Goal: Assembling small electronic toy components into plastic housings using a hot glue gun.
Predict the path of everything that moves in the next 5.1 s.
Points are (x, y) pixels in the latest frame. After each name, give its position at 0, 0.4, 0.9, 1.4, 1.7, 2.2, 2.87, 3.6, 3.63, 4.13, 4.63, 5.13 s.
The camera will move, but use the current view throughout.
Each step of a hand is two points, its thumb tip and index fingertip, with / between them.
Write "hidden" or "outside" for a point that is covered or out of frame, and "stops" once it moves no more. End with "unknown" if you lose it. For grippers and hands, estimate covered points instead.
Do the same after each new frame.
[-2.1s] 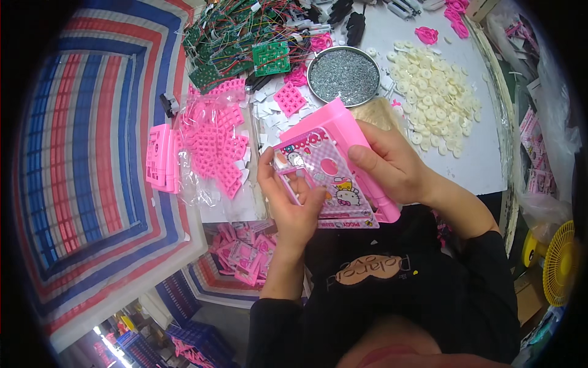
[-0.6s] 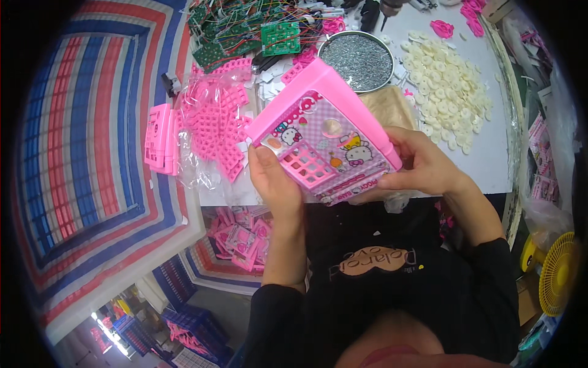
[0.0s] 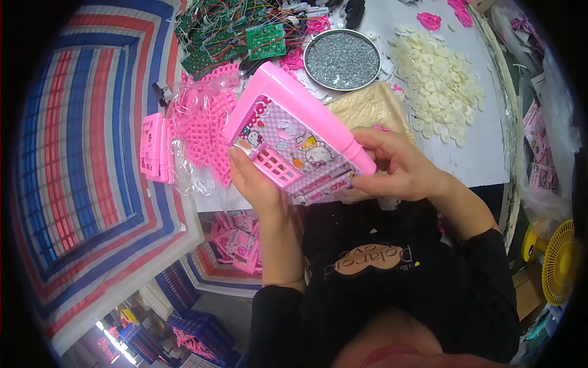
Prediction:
pink plastic toy housing: (300, 132) (306, 115) (312, 112) (377, 152) (365, 140) stops
Hello Kitty printed panel: (296, 151) (303, 127) (316, 124) hidden hidden hidden hidden hidden hidden hidden hidden hidden
small white plastic gear: hidden hidden hidden hidden hidden hidden (388, 141) (391, 176) (391, 175) (387, 158) (383, 143) (383, 143)
left hand: (229, 150)/(249, 134) (256, 156)/(281, 146) (239, 120)/(263, 100) (324, 176)/(334, 160) (328, 189)/(343, 167) (371, 187)/(375, 156) (385, 155)/(388, 162) (386, 190)/(385, 176) (381, 185)/(380, 169) (375, 185)/(374, 169) (278, 80)/(268, 82) (222, 55)/(213, 59)
right hand: (357, 189)/(331, 147) (358, 173)/(341, 133) (382, 159)/(357, 124) (411, 133)/(387, 107) (391, 154)/(380, 108) (421, 80)/(416, 71) (397, 150)/(396, 143) (401, 179)/(399, 169) (402, 170)/(402, 160) (386, 137)/(384, 123) (394, 133)/(398, 117) (405, 107)/(404, 96)

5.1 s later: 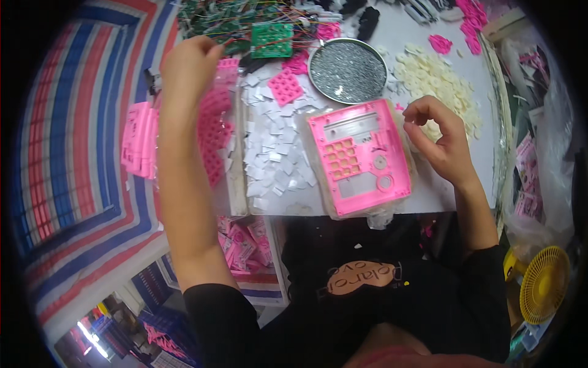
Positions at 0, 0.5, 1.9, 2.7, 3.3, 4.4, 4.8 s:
green and brown circuit board with wires: (272, 40) outside (301, 174) (283, 188) (253, 236) (287, 215) (300, 200)
pink square keypad: (285, 87) (285, 87) (285, 87) (285, 87) (282, 89) (337, 159) (339, 161)
left hand: (223, 49)/(212, 52) (229, 15)/(219, 6) (279, 174)/(293, 149) (252, 197)/(261, 182) (237, 243)/(247, 232) (268, 212)/(283, 202) (285, 202)/(294, 192)
right hand: (408, 129)/(408, 118) (412, 132)/(412, 124) (354, 104)/(336, 116) (425, 249)/(423, 267) (285, 84)/(276, 75) (351, 172)/(334, 140) (362, 195)/(340, 150)

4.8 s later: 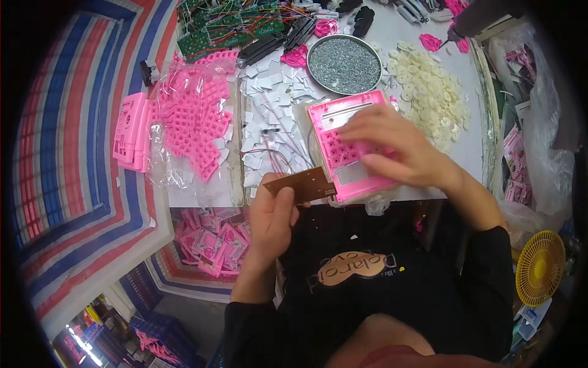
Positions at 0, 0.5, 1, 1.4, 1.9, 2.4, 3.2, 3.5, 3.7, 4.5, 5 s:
green and brown circuit board with wires: (300, 187) (301, 176) (328, 187) (375, 198) (345, 147) stops
dark gray electric screwdriver: (481, 16) (481, 16) (481, 16) (481, 16) (481, 16) (481, 16) (481, 16) (481, 16) (481, 16) (399, 19) (480, 131)
left hand: (285, 187)/(294, 178) (284, 174)/(296, 159) (314, 187)/(324, 175) (359, 228)/(368, 204) (328, 217)/(322, 194) (341, 191)/(339, 165) (347, 53)/(341, 48) (338, 46)/(325, 49) (328, 46)/(320, 51) (345, 154)/(343, 152) (366, 168)/(361, 166)
right hand: (362, 179)/(340, 135) (381, 176)/(370, 143) (385, 171)/(380, 160) (382, 193)/(368, 175) (349, 142)/(340, 126) (355, 147)/(348, 117) (356, 179)/(344, 149) (359, 177)/(343, 148) (358, 176)/(344, 145) outside (433, 176)/(419, 120)

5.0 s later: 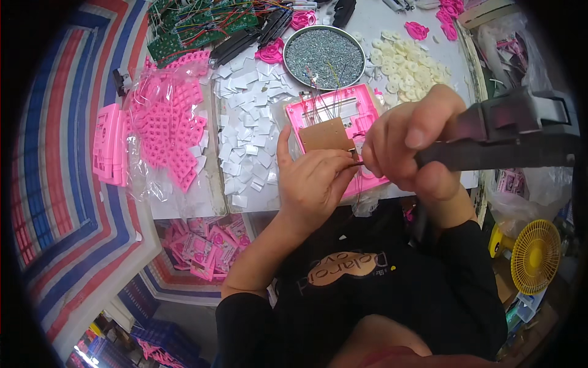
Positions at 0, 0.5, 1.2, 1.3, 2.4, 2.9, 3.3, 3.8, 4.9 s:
dark gray electric screwdriver: (487, 140) (486, 153) (417, 100) (415, 100) (463, 123) (426, 152) (442, 134) (435, 139) (396, 84)
left hand: (352, 168)/(346, 167) (351, 165)/(345, 165) (335, 165)/(327, 162) (335, 166)/(326, 162) (314, 58)/(309, 57) (314, 47)/(295, 50) (320, 162)/(317, 158) (327, 169)/(318, 171) (324, 213)/(314, 213)
right hand: (429, 192)/(413, 122) (440, 196)/(429, 130) (330, 118)/(344, 98) (328, 123)/(343, 102) (380, 158)/(383, 119) (333, 183)/(346, 154) (349, 178)/(353, 133) (351, 187)/(348, 136) (297, 125)/(307, 100)

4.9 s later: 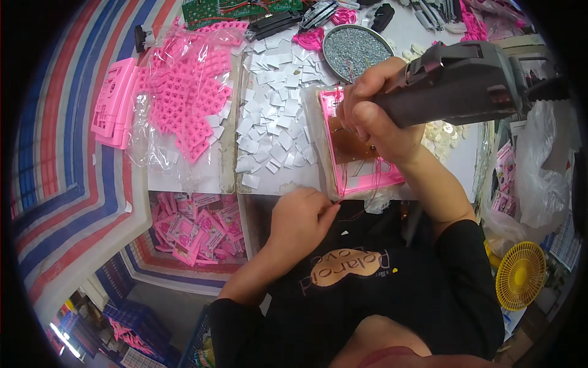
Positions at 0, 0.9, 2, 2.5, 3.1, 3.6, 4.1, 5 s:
dark gray electric screwdriver: (441, 92) (434, 52) stops
left hand: (336, 205)/(326, 204) (344, 179)/(349, 170) (348, 174)/(345, 174) (339, 172)/(339, 168) (352, 174)/(349, 172) (349, 165)/(349, 166) (344, 172)/(348, 165) (330, 152)/(319, 159)
right hand: (347, 107)/(360, 87) (383, 138)/(382, 103) (362, 171)/(358, 162) (365, 167)/(362, 157) (364, 169)/(363, 160) (358, 186)/(361, 176) (364, 183)/(359, 172) (361, 198)/(356, 180)

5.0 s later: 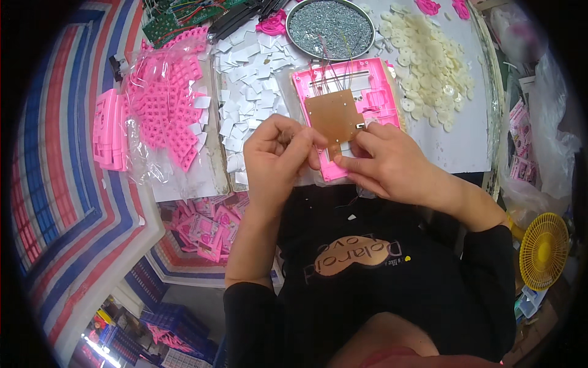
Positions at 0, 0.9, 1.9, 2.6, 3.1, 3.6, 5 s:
left hand: (311, 138)/(301, 147) (357, 155)/(360, 150) (371, 172)/(375, 163) (373, 170)/(373, 164) (371, 171)/(372, 163) (366, 177)/(391, 161) (331, 79)/(334, 69)
right hand: (358, 180)/(350, 161) (400, 158)/(400, 122) (405, 168)/(404, 157) (395, 159)/(401, 151) (397, 157)/(402, 152) (404, 161)/(403, 150) (356, 103)/(342, 86)

